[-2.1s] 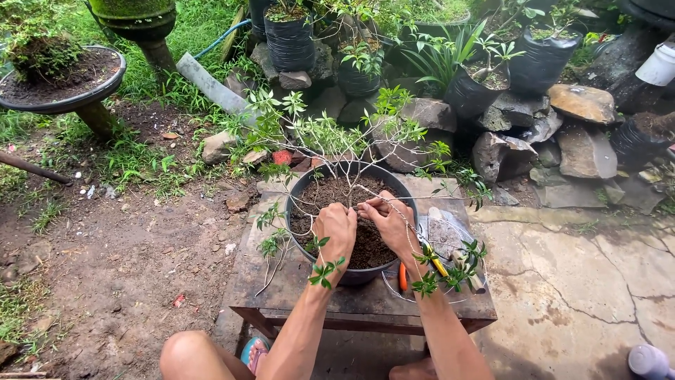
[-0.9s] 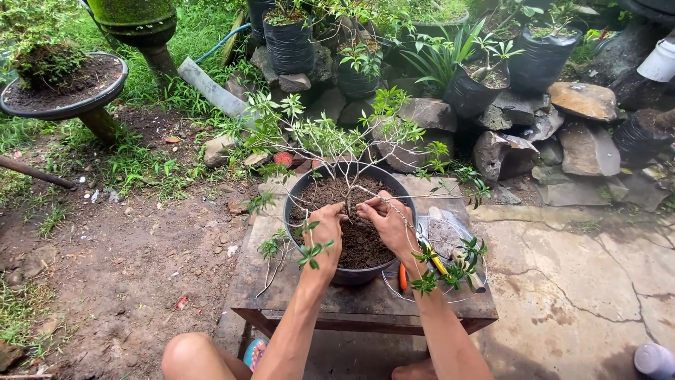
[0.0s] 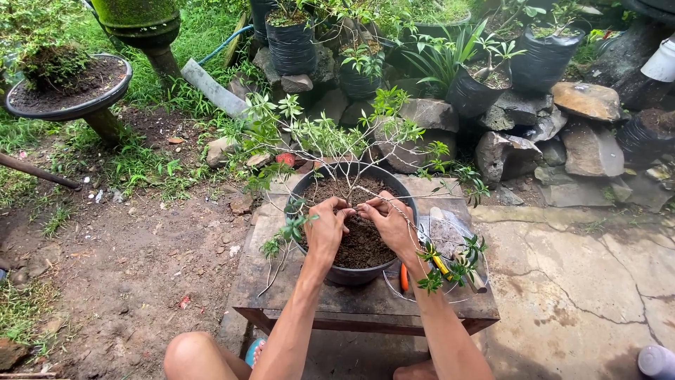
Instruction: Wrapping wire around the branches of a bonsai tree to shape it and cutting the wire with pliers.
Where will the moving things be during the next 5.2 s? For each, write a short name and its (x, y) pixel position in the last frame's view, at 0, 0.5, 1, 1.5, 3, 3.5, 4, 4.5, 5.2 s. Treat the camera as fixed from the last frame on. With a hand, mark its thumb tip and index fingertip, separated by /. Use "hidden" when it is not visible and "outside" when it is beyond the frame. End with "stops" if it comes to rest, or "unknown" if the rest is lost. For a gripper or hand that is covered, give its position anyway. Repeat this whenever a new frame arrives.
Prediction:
left hand: (353, 213)/(351, 211) (354, 213)/(351, 212) (354, 211)/(350, 210) (355, 210)/(351, 210) (339, 219)/(349, 207) (346, 216)/(347, 217) stops

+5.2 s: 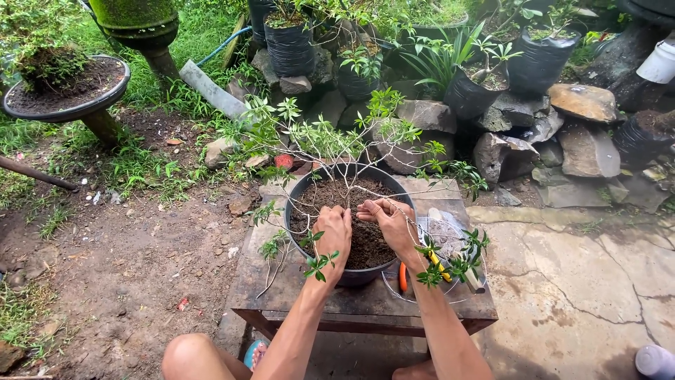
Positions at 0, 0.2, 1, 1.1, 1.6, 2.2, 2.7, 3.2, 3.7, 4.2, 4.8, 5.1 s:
left hand: (346, 212)/(344, 221) (345, 211)/(345, 221) (346, 211)/(347, 216) (346, 209)/(346, 216) (346, 211)/(345, 219) (348, 214)/(339, 215) (364, 206)/(366, 183) (360, 203)/(367, 182) (366, 203)/(368, 182) (360, 203)/(367, 181) (344, 223)/(345, 211) (341, 228)/(340, 215)
right hand: (364, 200)/(359, 208) (364, 199)/(359, 208) (367, 198)/(364, 203) (366, 199)/(363, 205) (365, 199)/(363, 202) (365, 212)/(363, 204) (372, 213)/(367, 207) (372, 210)/(366, 205) (368, 211)/(362, 207) (370, 210)/(366, 205) (368, 212)/(364, 207) (356, 218)/(357, 210)

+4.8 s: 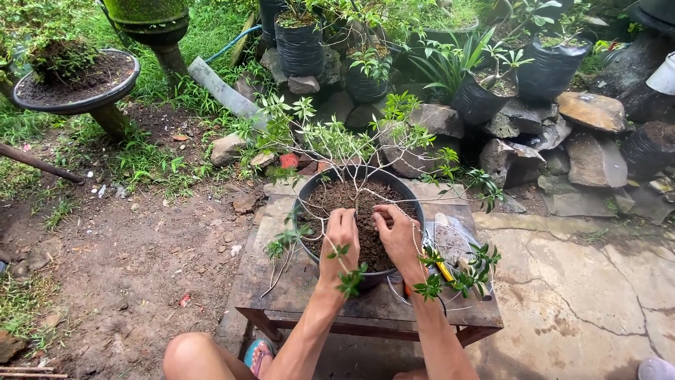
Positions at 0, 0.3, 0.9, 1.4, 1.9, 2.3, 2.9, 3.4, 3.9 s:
right hand: (377, 215)/(373, 209) (364, 220)/(365, 213) (365, 226)/(358, 216) (366, 227)/(358, 217) (366, 228)/(358, 216) (365, 228)/(357, 215) (359, 225)/(357, 214) (361, 225)/(356, 214) (365, 221)/(357, 215)

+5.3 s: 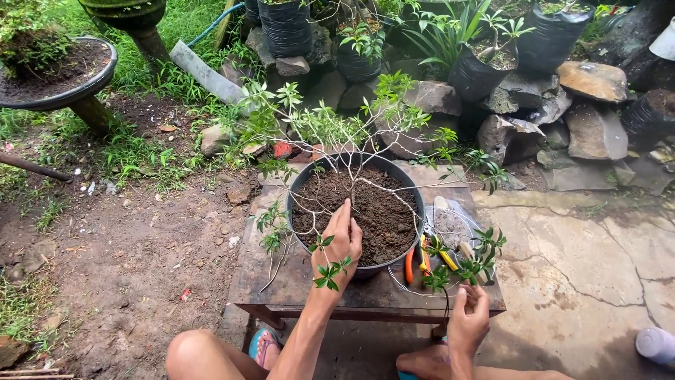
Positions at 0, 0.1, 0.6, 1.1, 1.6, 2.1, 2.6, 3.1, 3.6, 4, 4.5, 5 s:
coil of silver wire: (432, 274) (432, 274) (440, 264) (459, 282) (487, 292) (447, 335) (395, 341) (380, 344) (367, 331) (370, 340) (366, 342) (361, 342)
left hand: (354, 223)/(347, 200) (352, 220)/(350, 201) (386, 310)/(390, 296) (410, 298)/(410, 297) (428, 291)/(432, 294) (387, 296)/(393, 287) (339, 301)/(347, 298) (326, 288)/(323, 299) (309, 299)/(314, 293) (341, 308)/(346, 306) (335, 306)/(334, 288) (329, 294)/(326, 285)
right hand: (463, 291)/(470, 286) (465, 292)/(469, 291) (452, 284)/(454, 288) (489, 311)/(484, 306) (512, 336)/(510, 330) (526, 342)/(530, 325) (457, 317)/(447, 306) (446, 293)/(437, 289) (445, 303)/(430, 295) (404, 319)/(396, 306) (401, 307)/(392, 285) (376, 298)/(367, 286)

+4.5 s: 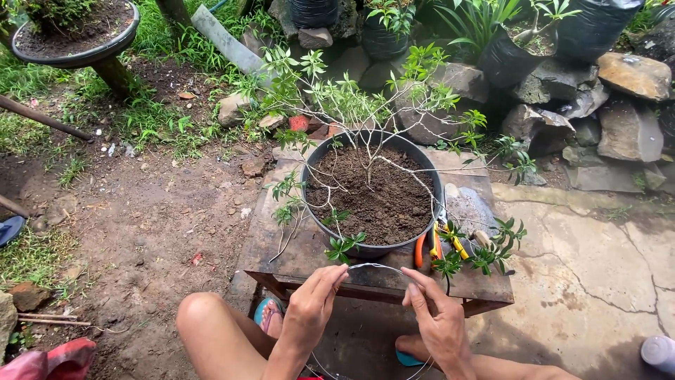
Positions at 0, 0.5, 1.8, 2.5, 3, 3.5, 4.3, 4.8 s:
coil of silver wire: (373, 321) (368, 320) (365, 313) (370, 305) (366, 310) (363, 302) (358, 310) (337, 307)
left hand: (344, 283)/(345, 266) (339, 271)/(337, 262) (334, 277)/(335, 269) (325, 280)/(327, 263) (314, 270)/(318, 260) (350, 288)/(353, 280) (350, 284)/(353, 275) (317, 276)/(321, 269)
right hand: (411, 290)/(403, 268) (386, 279)/(378, 267) (399, 273)/(390, 266) (413, 267)/(402, 260) (426, 267)/(416, 280) (380, 278)/(383, 256) (394, 273)/(380, 267) (435, 247)/(436, 248)

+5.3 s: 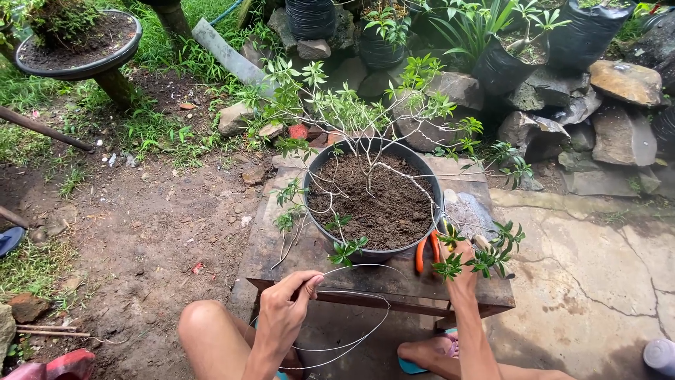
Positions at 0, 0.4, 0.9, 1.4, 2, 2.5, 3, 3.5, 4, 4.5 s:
coil of silver wire: (342, 317) (343, 313) (341, 307) (338, 310) (330, 308) (299, 316) (298, 309) stops
orange-handled pliers: (427, 247) (424, 250) (425, 249) (423, 253) (417, 309) (408, 303) (347, 302) (332, 292) (322, 296) (315, 301)
left hand: (319, 282)/(323, 277) (320, 275)/(323, 272) (310, 260)/(315, 254) (313, 261)/(318, 257) (303, 254)/(306, 256) (276, 258)/(281, 264) (297, 264)/(297, 265) (300, 264)/(300, 264) (305, 268)/(304, 268) (298, 272)/(298, 271)
right hand: (432, 244)/(448, 262) (427, 241)/(434, 244) (463, 268)/(444, 261) (426, 252)/(423, 273) (427, 324)/(414, 297) (427, 327)/(410, 302) (367, 328)/(364, 317) (349, 320)/(353, 310) (339, 324)/(340, 312) (324, 328)/(328, 311)

